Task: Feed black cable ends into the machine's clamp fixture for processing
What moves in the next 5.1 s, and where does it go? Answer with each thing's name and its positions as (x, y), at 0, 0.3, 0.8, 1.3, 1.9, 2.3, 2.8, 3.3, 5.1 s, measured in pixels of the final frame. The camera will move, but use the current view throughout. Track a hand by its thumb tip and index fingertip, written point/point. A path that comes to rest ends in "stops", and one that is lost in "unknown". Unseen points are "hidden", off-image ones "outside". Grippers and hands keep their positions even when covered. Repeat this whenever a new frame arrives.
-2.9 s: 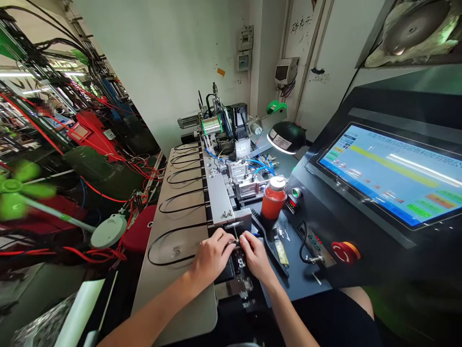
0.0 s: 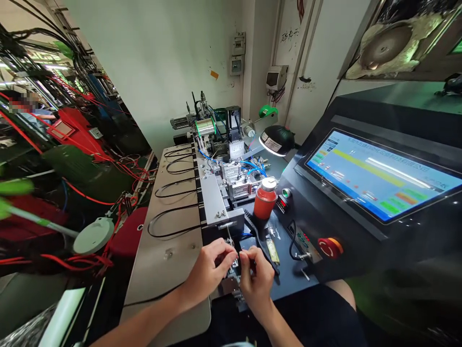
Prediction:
black cable: (130, 305) (128, 304) (126, 298) (127, 298) (126, 297) (129, 289) (129, 287) (129, 287) (125, 253)
left hand: (236, 252)/(237, 263) (225, 243)/(226, 254) (223, 242)/(225, 250) (223, 242)/(226, 250) (225, 241)/(226, 249) (224, 248)/(231, 245) (218, 246)/(219, 250) (217, 246)/(218, 250) (196, 245)/(206, 247)
right hand: (244, 254)/(242, 264) (250, 246)/(249, 257) (251, 244)/(251, 256) (249, 243)/(249, 255) (233, 236)/(238, 248) (235, 236)/(237, 249) (247, 246)/(239, 247) (242, 250)/(233, 246) (259, 256)/(252, 252)

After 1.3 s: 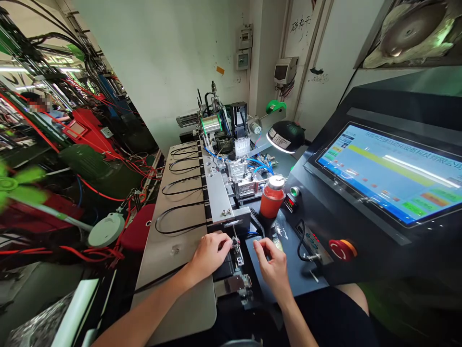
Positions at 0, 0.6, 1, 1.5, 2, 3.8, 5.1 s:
black cable: (136, 291) (135, 291) (138, 283) (138, 281) (138, 281) (134, 249) (151, 255)
left hand: (229, 240)/(232, 248) (231, 239)/(232, 248) (229, 246)/(236, 244) (223, 244)/(225, 248) (223, 244)/(224, 248) (202, 243)/(212, 246) (229, 240)/(230, 252)
right hand: (255, 242)/(255, 254) (239, 234)/(244, 247) (241, 235)/(243, 248) (254, 245)/(245, 246) (249, 249)/(239, 245) (266, 256)/(259, 252) (257, 244)/(255, 254)

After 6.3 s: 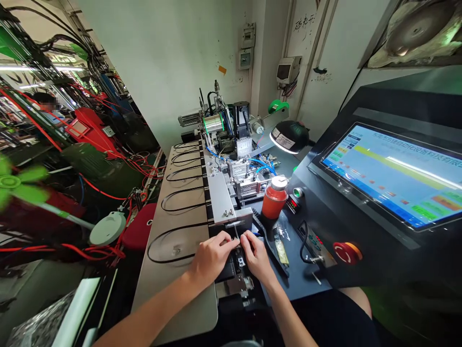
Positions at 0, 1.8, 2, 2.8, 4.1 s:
black cable: (149, 251) (160, 202) stops
black cable: hidden (80, 344) (106, 321) (208, 228) (143, 272)
left hand: (231, 243)/(238, 243) (116, 265)/(111, 264) unknown

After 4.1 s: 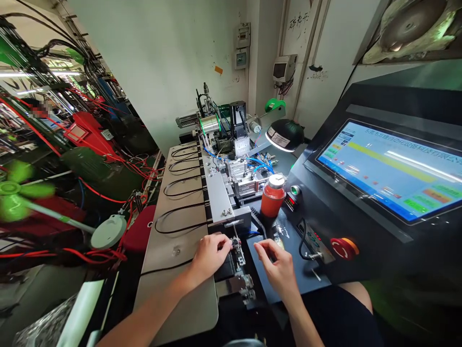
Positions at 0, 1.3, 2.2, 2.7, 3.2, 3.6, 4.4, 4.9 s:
black cable: (143, 274) (140, 272) (151, 235) (146, 244) (141, 254) (151, 255) stops
right hand: (256, 244)/(256, 254) (247, 234)/(248, 246) (289, 251)/(281, 259) (286, 244)/(279, 255) (264, 253)/(258, 260) (249, 256)/(247, 263) (254, 246)/(250, 252) (253, 241)/(250, 249)

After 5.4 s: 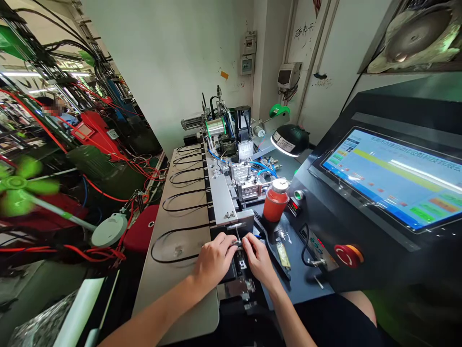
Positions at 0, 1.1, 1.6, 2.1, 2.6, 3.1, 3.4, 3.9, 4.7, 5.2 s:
black cable: (152, 250) (160, 224) stops
black cable: hidden hidden outside (117, 317) (142, 294) (139, 310) (140, 299) (140, 292) stops
left hand: (234, 245)/(237, 244) (186, 234)/(188, 237) (102, 265)/(98, 272) (170, 217)/(180, 223) (243, 259)/(243, 266) (249, 255)/(247, 266) (238, 243)/(238, 255) (234, 241)/(235, 253) stops

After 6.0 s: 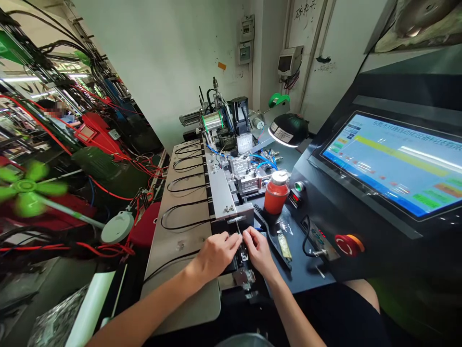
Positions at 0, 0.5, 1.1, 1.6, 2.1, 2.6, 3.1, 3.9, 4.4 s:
black cable: (144, 281) (146, 273) (152, 248) (149, 245) (145, 241) (156, 255) (163, 260) (156, 254) (151, 250)
left hand: (234, 243)/(241, 239) (225, 241)/(229, 242) (185, 236)/(191, 238) unknown
right hand: (244, 231)/(246, 244) (251, 241)/(241, 237) (297, 253)/(292, 246) (279, 247)/(271, 248) (268, 248)/(260, 251) (250, 249)/(250, 259) (255, 252)/(250, 258) (255, 238)/(252, 247) (243, 231)/(247, 243)

